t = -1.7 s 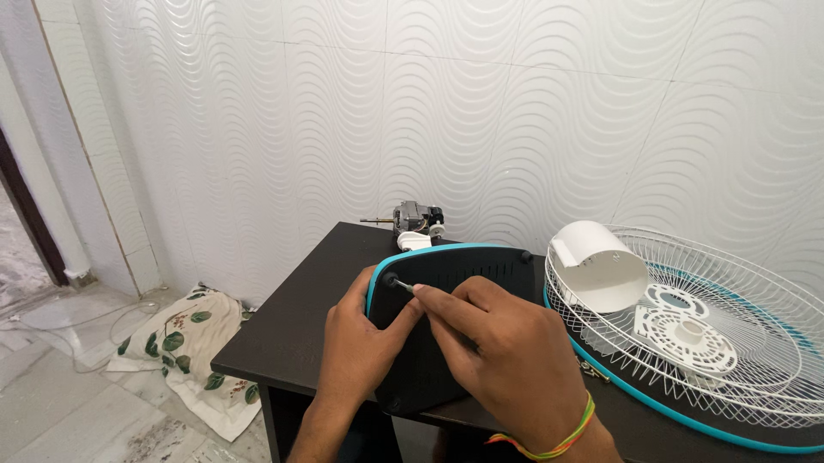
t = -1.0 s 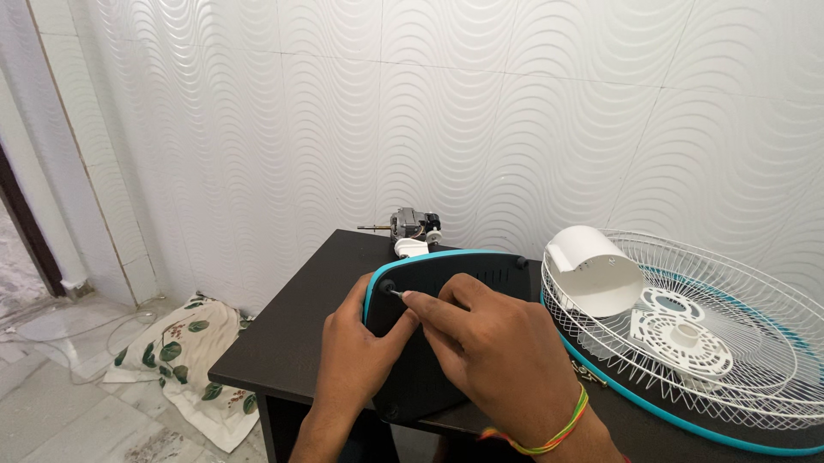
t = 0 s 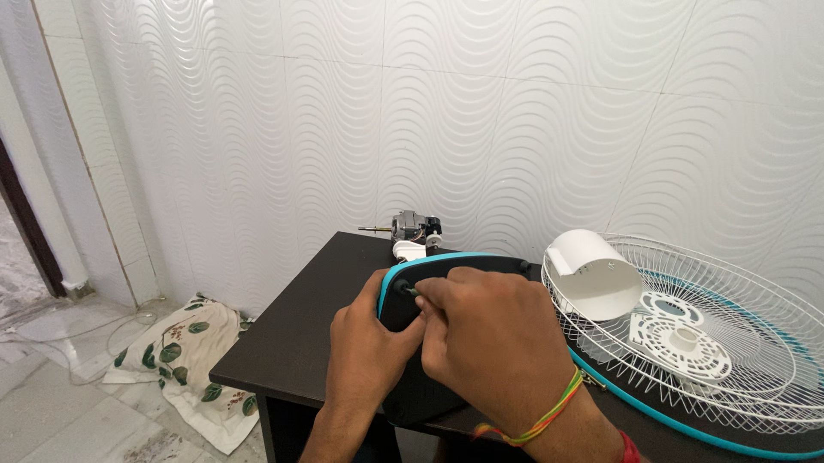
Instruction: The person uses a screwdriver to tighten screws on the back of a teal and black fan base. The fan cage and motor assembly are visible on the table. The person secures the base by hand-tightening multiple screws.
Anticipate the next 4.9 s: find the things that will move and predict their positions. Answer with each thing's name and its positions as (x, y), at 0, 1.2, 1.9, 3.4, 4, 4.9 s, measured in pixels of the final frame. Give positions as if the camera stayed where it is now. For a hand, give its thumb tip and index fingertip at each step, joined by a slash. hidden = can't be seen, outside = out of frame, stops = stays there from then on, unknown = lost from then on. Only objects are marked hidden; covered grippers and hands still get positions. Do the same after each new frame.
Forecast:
teal and black fan base: (448, 337) (441, 335) (409, 321) (418, 320) (439, 313) (344, 307)
small green screwdriver: (415, 292) (489, 314) (528, 355) (529, 356) (570, 330) (498, 296)
left hand: (432, 310)/(407, 282) (425, 312)/(386, 293) (384, 292)/(333, 262) (386, 336)/(361, 318) (411, 322)/(376, 291) (281, 294)/(294, 278)
right hand: (428, 306)/(424, 295) (490, 327)/(484, 354) (499, 351)/(509, 358) (510, 350)/(518, 342) (524, 320)/(538, 304) (490, 294)/(490, 303)

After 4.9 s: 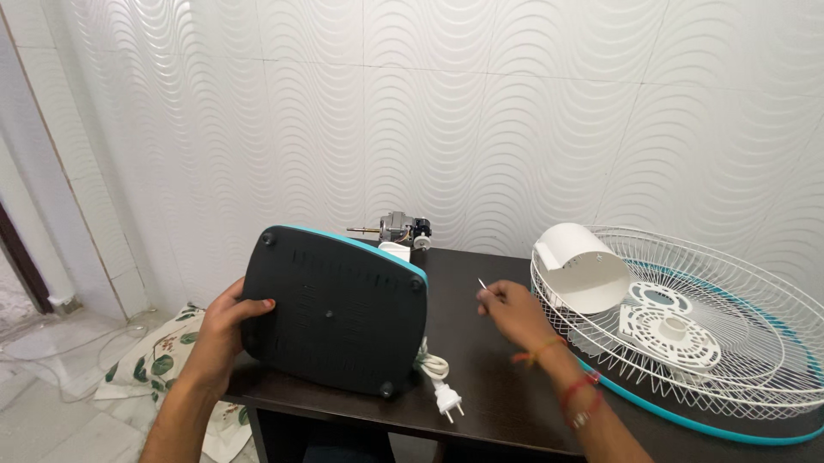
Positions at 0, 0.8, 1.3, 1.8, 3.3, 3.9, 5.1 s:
teal and black fan base: (332, 311) (360, 334) (353, 337) (333, 337) (325, 308) stops
small green screwdriver: (489, 292) hidden hidden (469, 313) (485, 257) (478, 264) hidden
fan motor with white bracket: (402, 228) (402, 228) (432, 239) (436, 255) (439, 252) (448, 253) (451, 254)
left hand: (265, 301)/(280, 284) (306, 317)/(308, 322) (301, 314)/(306, 307) (263, 290)/(242, 274) (339, 354)/(283, 299) (329, 354)/(271, 305) (330, 343)/(279, 291)
right hand: (480, 291)/(481, 300) (427, 250)/(435, 275) (431, 274)/(443, 282) (432, 295)/(450, 299) (460, 257)/(469, 265) (451, 286)/(465, 248) (453, 299)/(470, 234)

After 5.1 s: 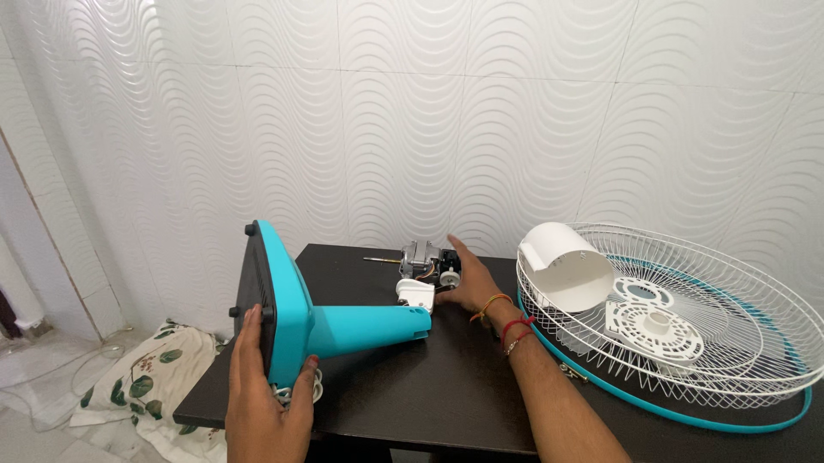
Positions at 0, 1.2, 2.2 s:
teal and black fan base: (299, 319) (281, 309) (270, 304)
fan motor with white bracket: (429, 261) (439, 263) (447, 261)
left hand: (310, 359)/(253, 308) (290, 335)/(235, 310) (288, 330)/(226, 315)
right hand: (437, 303)/(452, 236) (432, 290)/(456, 263) (434, 280)/(465, 254)

